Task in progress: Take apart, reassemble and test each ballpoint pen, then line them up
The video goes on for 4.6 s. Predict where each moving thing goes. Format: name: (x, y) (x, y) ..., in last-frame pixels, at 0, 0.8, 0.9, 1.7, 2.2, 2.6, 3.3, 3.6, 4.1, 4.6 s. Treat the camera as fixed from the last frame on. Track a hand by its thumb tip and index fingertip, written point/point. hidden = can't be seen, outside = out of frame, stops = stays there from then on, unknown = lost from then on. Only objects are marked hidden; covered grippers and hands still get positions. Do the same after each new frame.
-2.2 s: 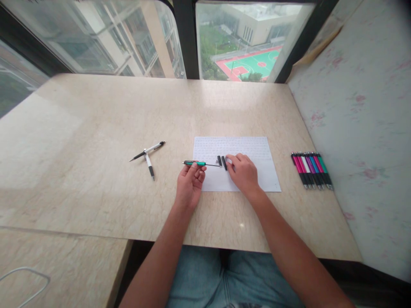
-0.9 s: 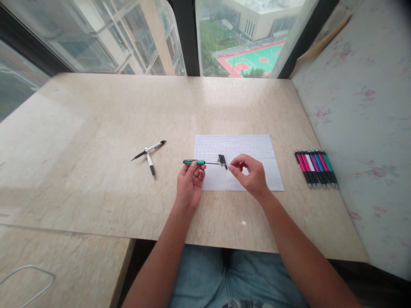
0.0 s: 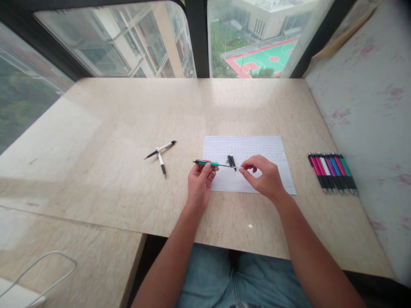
green ballpoint pen: (207, 163) (211, 164) (212, 164) (205, 162) (203, 161) (208, 163) (215, 164) (214, 164) (217, 165) (217, 166)
left hand: (211, 164)/(209, 164) (215, 165)/(213, 164) (216, 166)/(214, 165) (205, 163)/(205, 163) (203, 162)/(202, 163) (211, 164)/(209, 163) (218, 166)/(215, 164) stops
right hand: (243, 169)/(243, 171) (237, 172)/(239, 173) (236, 173)/(238, 174) (245, 164)/(243, 163) (249, 163)/(248, 162) (243, 166)/(241, 165) (238, 167)/(238, 164) (237, 167)/(237, 166) (238, 168)/(236, 165) (235, 170)/(235, 166)

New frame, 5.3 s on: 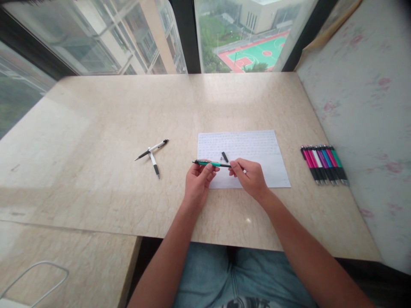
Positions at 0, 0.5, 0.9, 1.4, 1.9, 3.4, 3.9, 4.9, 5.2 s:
green ballpoint pen: (210, 163) (209, 164) (207, 162) (207, 162) (197, 160) (201, 160) stops
black pen barrel tube: (226, 166) (225, 166) (223, 163) (223, 163) (213, 159) hidden hidden hidden hidden
black rubber pen grip: (225, 157) (225, 157) (225, 157) (227, 158) (231, 157) (215, 159) (217, 160) stops
silver pen tip cone: (222, 159) (222, 159) (222, 159) (222, 159) (222, 159) hidden (230, 160) stops
left hand: (212, 165)/(210, 163) (212, 165)/(210, 162) (208, 163)/(206, 161) (208, 162)/(206, 161) (198, 160)/(196, 160) (201, 161)/(199, 160) stops
right hand: (232, 163)/(231, 175) (230, 164)/(232, 176) (239, 157)/(232, 166) (233, 162)/(232, 161) (238, 160)/(235, 157) (222, 161)/(220, 158) (231, 160)/(230, 158) stops

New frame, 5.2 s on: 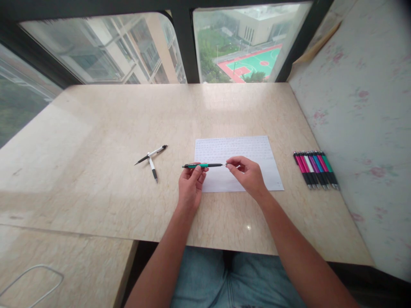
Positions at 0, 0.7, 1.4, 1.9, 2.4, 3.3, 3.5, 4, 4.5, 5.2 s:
green ballpoint pen: (201, 165) (204, 166) (204, 166) (205, 167) (204, 167) (205, 168) (211, 170) (235, 158) (234, 161) (237, 157)
black rubber pen grip: (214, 165) (216, 166) (216, 166) (216, 167) (216, 167) (216, 170) (217, 178) (228, 168) (227, 169) (230, 166)
silver pen tip cone: (227, 164) (226, 166) (224, 166) (225, 167) (224, 167) (223, 171) (223, 172) (224, 175) (223, 176) (225, 172)
left hand: (200, 167)/(198, 165) (203, 168)/(200, 165) (202, 167)/(200, 165) (203, 167)/(200, 165) (202, 167)/(200, 165) (205, 168)/(203, 167) (215, 173)/(210, 176) (196, 171)/(199, 173) (200, 174)/(201, 176) (200, 173)/(201, 176)
right hand: (228, 166)/(227, 164) (226, 165)/(224, 169) (225, 168)/(224, 167) (225, 168)/(226, 164) (225, 168)/(224, 166) (222, 171)/(221, 171) (215, 182)/(213, 176) (231, 162)/(248, 140) (231, 163)/(244, 144) (236, 160)/(251, 142)

